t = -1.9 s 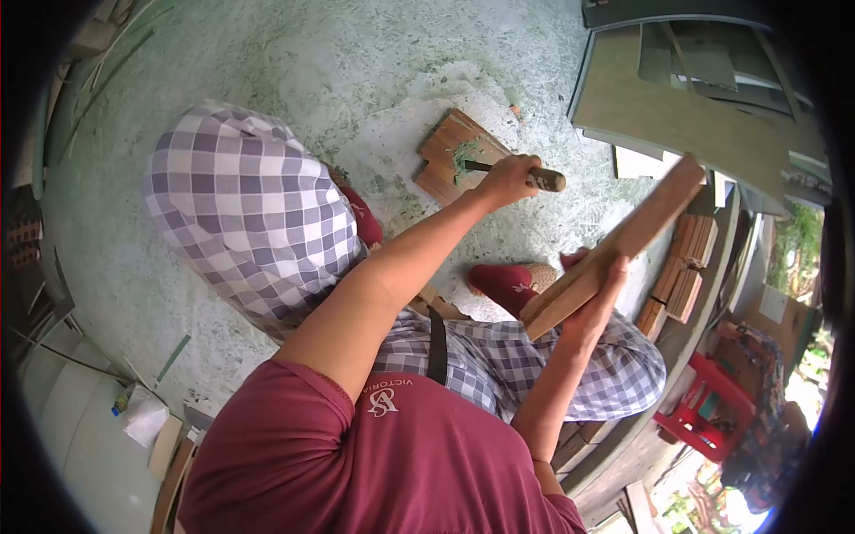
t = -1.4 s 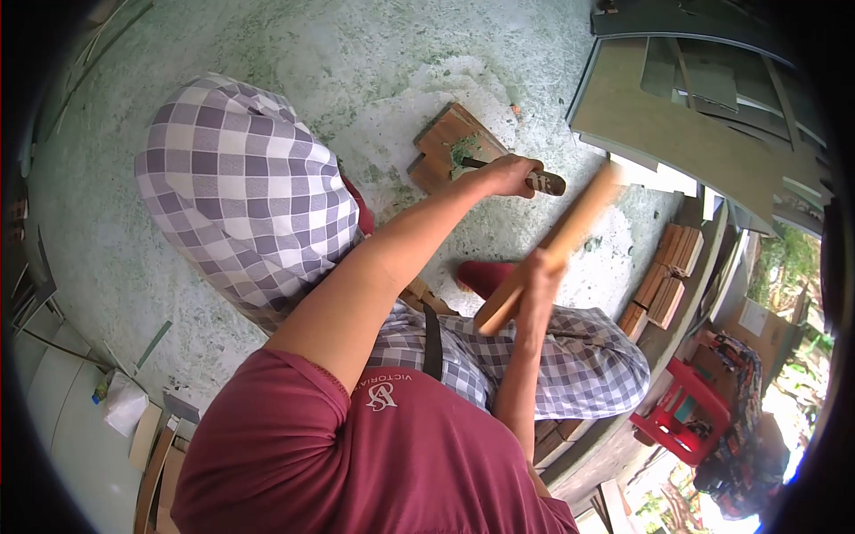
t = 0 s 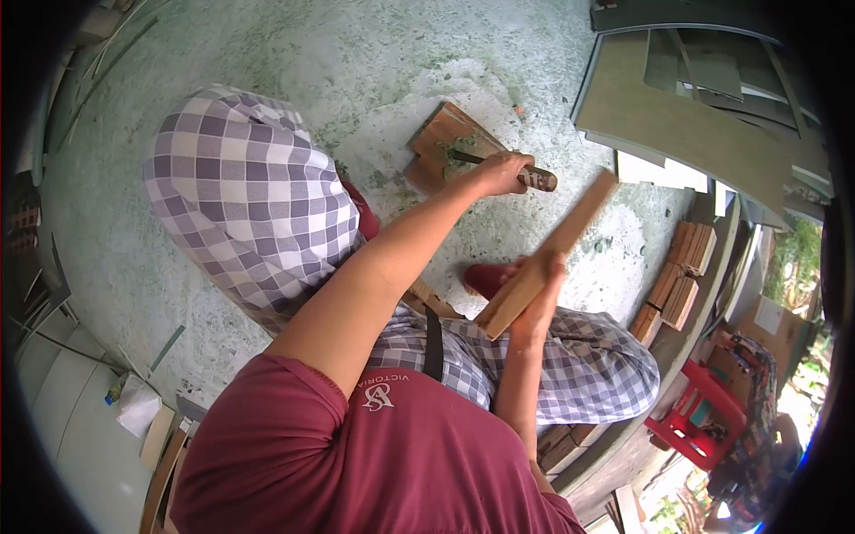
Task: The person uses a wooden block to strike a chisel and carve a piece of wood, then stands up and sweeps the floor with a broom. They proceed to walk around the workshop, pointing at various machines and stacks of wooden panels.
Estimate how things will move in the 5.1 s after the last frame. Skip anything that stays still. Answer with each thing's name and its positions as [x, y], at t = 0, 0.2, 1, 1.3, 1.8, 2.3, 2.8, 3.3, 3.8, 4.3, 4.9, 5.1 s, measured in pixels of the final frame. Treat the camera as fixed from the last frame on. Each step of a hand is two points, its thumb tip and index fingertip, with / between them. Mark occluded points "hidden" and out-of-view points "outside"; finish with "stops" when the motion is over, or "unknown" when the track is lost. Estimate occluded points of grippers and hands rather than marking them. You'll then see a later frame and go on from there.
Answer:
chisel with wooden handle: [506, 168] [509, 177] [496, 163] [492, 155] [405, 107] [414, 114] [423, 123] [417, 128] [405, 127] [403, 130] [402, 147] [415, 130]
long wooden striking block: [550, 256] [561, 260] [593, 269] [520, 243] [537, 248] [537, 250] [533, 168] [453, 102] [441, 109] [448, 104] [504, 133] [573, 172]
left hand: [521, 188]/[526, 171] [523, 195]/[527, 180] [514, 182]/[516, 165] [511, 172]/[514, 154] [419, 81]/[407, 80] [432, 91]/[412, 79] [443, 109]/[416, 99] [431, 109]/[408, 100] [419, 108]/[394, 102] [417, 114]/[391, 108] [399, 132]/[378, 135] [419, 117]/[400, 118]
right hand: [566, 260]/[530, 259] [560, 262]/[546, 258] [609, 273]/[580, 259] [532, 244]/[504, 247] [560, 242]/[519, 245] [557, 246]/[524, 245] [530, 220]/[564, 170] [474, 147]/[484, 85] [438, 143]/[453, 89] [442, 133]/[447, 83] [494, 171]/[521, 122] [571, 200]/[589, 174]

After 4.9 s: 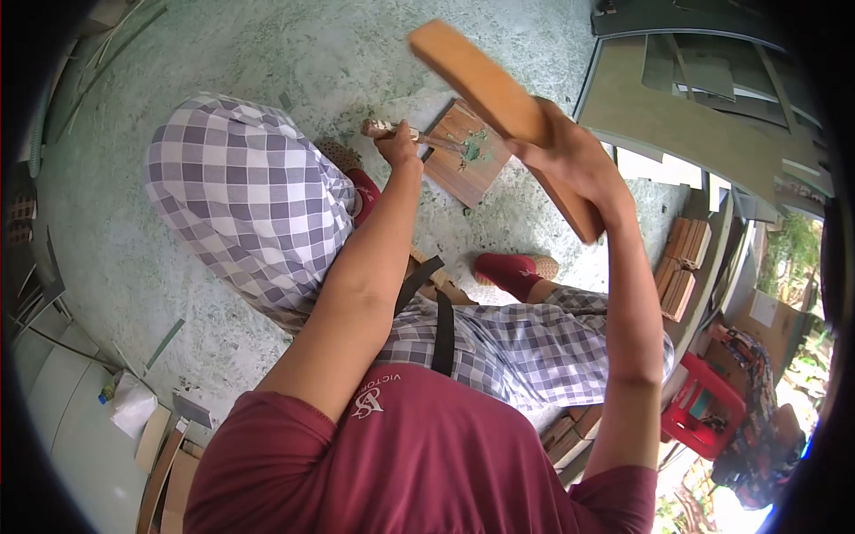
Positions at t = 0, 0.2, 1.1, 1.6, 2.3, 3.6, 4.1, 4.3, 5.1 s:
chisel with wooden handle: [409, 136] [424, 119] [494, 138] [513, 161] [509, 169] [509, 168] [510, 159] [510, 152] [491, 126]
long wooden striking block: [521, 120] [588, 158] [617, 224] [560, 210] [570, 211] [568, 211] [565, 218] [573, 226] [574, 221]
left hand: [406, 121]/[384, 124] [428, 106]/[408, 107] [520, 145]/[504, 121] [540, 168]/[533, 159] [533, 181]/[532, 169] [532, 179]/[528, 170] [530, 170]/[529, 156] [532, 161]/[527, 148] [516, 131]/[509, 125]
right hand: [513, 155]/[536, 111] [589, 184]/[601, 162] [624, 228]/[606, 228] [536, 228]/[556, 221] [561, 221]/[565, 219] [557, 223]/[560, 221] [558, 225]/[555, 224] [570, 230]/[563, 233] [570, 230]/[565, 225]

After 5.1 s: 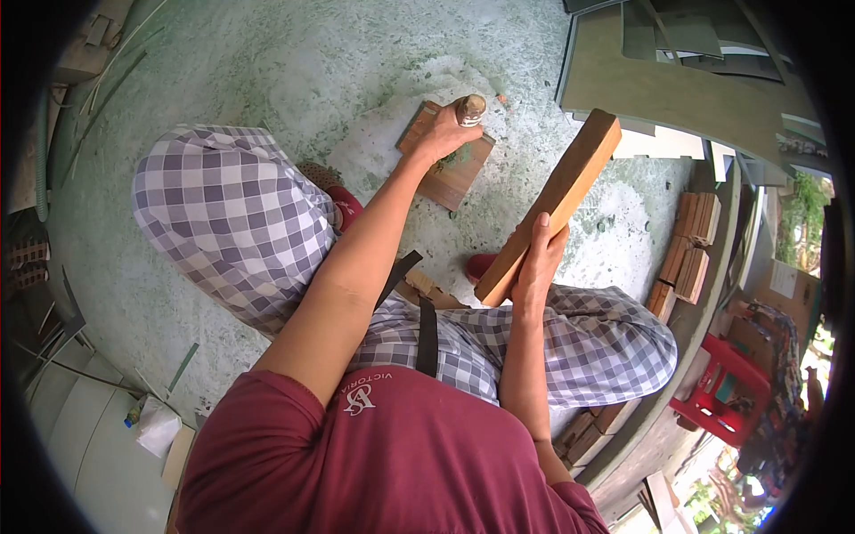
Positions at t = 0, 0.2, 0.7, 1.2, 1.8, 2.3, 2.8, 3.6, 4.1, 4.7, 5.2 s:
chisel with wooden handle: [458, 124] [466, 127] [470, 135] [473, 139] [469, 133] [460, 124] [437, 118] [464, 138] [464, 138] [455, 129] [437, 112]
long wooden striking block: [553, 207] [568, 190] [540, 175] [535, 156] [582, 146] [542, 178] [540, 179] [536, 145] [576, 138] [562, 179] [579, 192]
left hand: [482, 125]/[476, 121] [488, 130]/[481, 122] [489, 144]/[491, 127] [495, 149]/[496, 134] [493, 147]/[490, 131] [485, 134]/[477, 119] [459, 106]/[447, 106] [484, 140]/[468, 131] [485, 140]/[469, 134] [478, 131]/[458, 124] [458, 109]/[441, 103]
right hand: [547, 216]/[546, 213] [553, 209]/[566, 204] [524, 191]/[542, 183] [518, 188]/[551, 168] [545, 184]/[580, 163] [534, 188]/[542, 189] [535, 188]/[542, 190] [507, 189]/[547, 164] [538, 182]/[589, 156] [552, 196]/[568, 188] [578, 204]/[580, 199]

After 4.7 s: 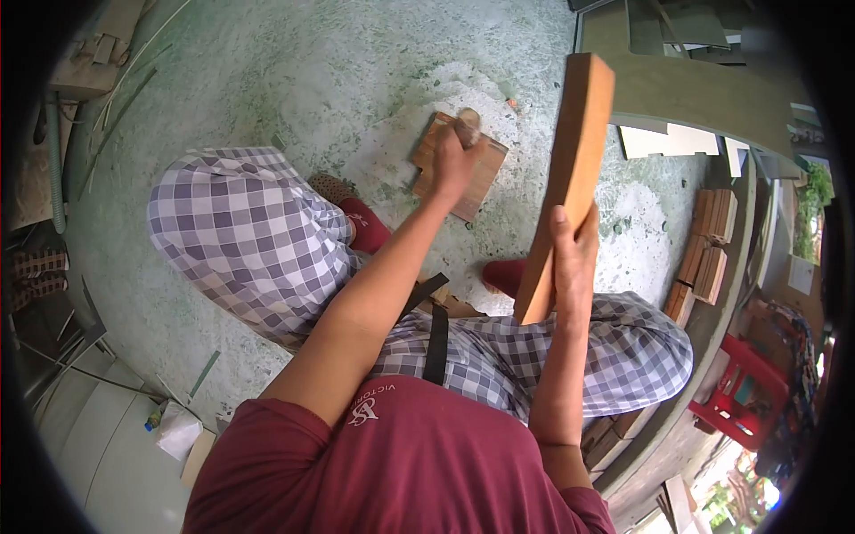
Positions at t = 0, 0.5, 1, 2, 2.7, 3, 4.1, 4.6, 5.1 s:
chisel with wooden handle: [462, 139] [443, 122] [455, 129] [451, 138] [405, 121] [417, 134] hidden [402, 132] [435, 130]
long wooden striking block: [568, 187] [587, 200] [567, 197] [507, 168] [574, 167] [568, 168] [489, 160] [561, 151] [560, 157]
left hand: [485, 139]/[465, 133] [464, 118]/[447, 113] [475, 130]/[456, 120] [479, 132]/[462, 119] [413, 109]/[397, 111] [426, 120]/[404, 117] [458, 124]/[442, 115] [410, 117]/[398, 118] [448, 124]/[440, 115]
right hand: [557, 207]/[576, 196] [585, 212]/[589, 206] [562, 208]/[572, 204] [503, 205]/[528, 163] [570, 184]/[581, 172] [564, 184]/[578, 176] [486, 198]/[515, 149] [552, 180]/[580, 153] [547, 189]/[574, 161]

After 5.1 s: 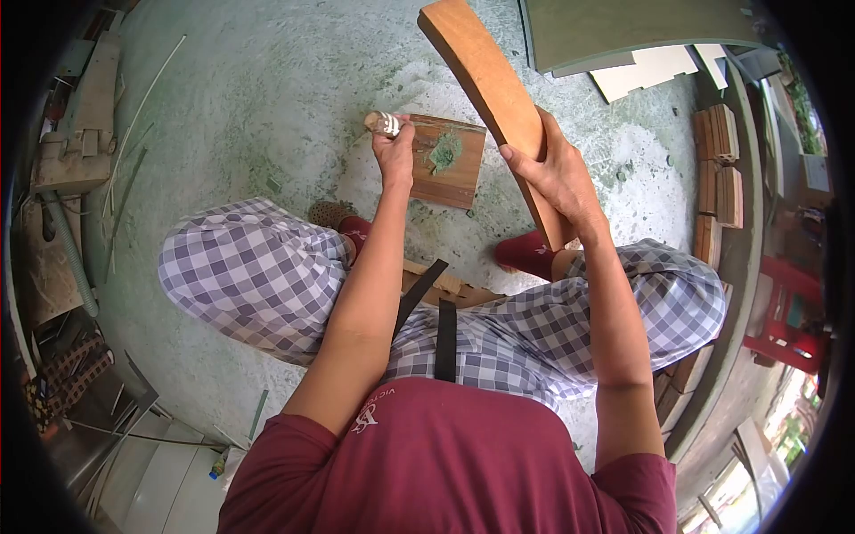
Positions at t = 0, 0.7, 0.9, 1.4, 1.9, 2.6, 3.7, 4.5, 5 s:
chisel with wooden handle: [398, 132] [418, 133] [416, 127] [419, 125] [433, 129] [420, 127] [424, 128] [426, 126] [412, 125]
long wooden striking block: [509, 117] [501, 109] [497, 109] [495, 109] [505, 102] [542, 107] [506, 104] [473, 106] [512, 108]
left hand: [409, 123]/[399, 117] [432, 134]/[433, 124] [432, 124]/[425, 121] [439, 121]/[425, 112] [452, 130]/[434, 116] [436, 120]/[421, 114] [441, 123]/[424, 118] [442, 122]/[424, 113] [424, 115]/[415, 112]
right hand: [501, 153]/[531, 117] [499, 149]/[530, 110] [496, 149]/[528, 109] [496, 149]/[525, 109] [488, 151]/[524, 96] [534, 132]/[562, 107] [491, 148]/[526, 75] [456, 148]/[490, 76] [503, 136]/[531, 102]

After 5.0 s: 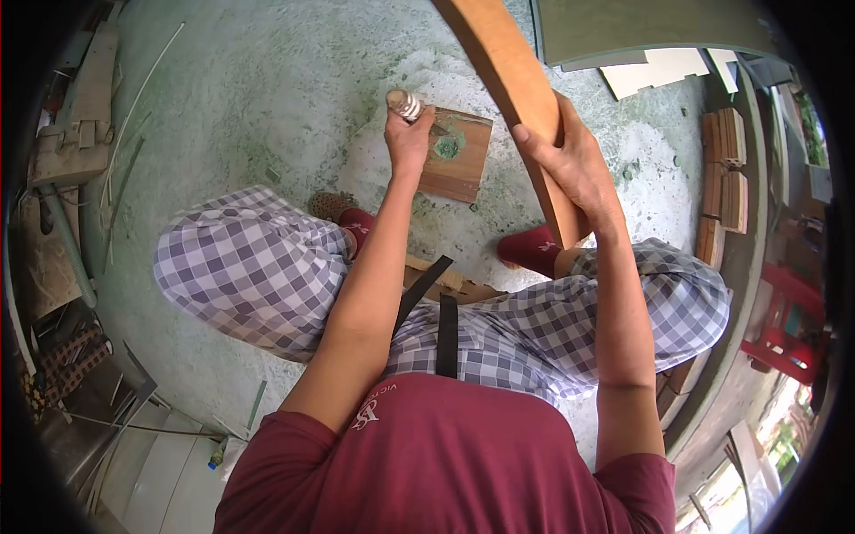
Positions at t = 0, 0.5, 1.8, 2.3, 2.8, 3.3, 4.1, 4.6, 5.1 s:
chisel with wooden handle: [417, 116] [421, 117] [425, 117] [417, 120] [407, 118] [420, 116] [442, 123] [481, 126] [487, 123]
long wooden striking block: [524, 104] [532, 104] [467, 109] [455, 118] [539, 162] [560, 158] [547, 153] [551, 141] [565, 141]
left hand: [430, 107]/[421, 103] [435, 110]/[428, 106] [443, 111]/[425, 102] [441, 111]/[422, 97] [425, 108]/[409, 106] [436, 106]/[425, 105] [461, 119]/[443, 108] [499, 130]/[491, 117] [507, 124]/[500, 112]
right hand: [514, 134]/[543, 97] [522, 127]/[550, 106] [467, 152]/[491, 103] [458, 153]/[480, 112] [549, 159]/[536, 173] [574, 150]/[552, 163] [557, 154]/[546, 161] [536, 163]/[552, 157] [550, 162]/[565, 156]

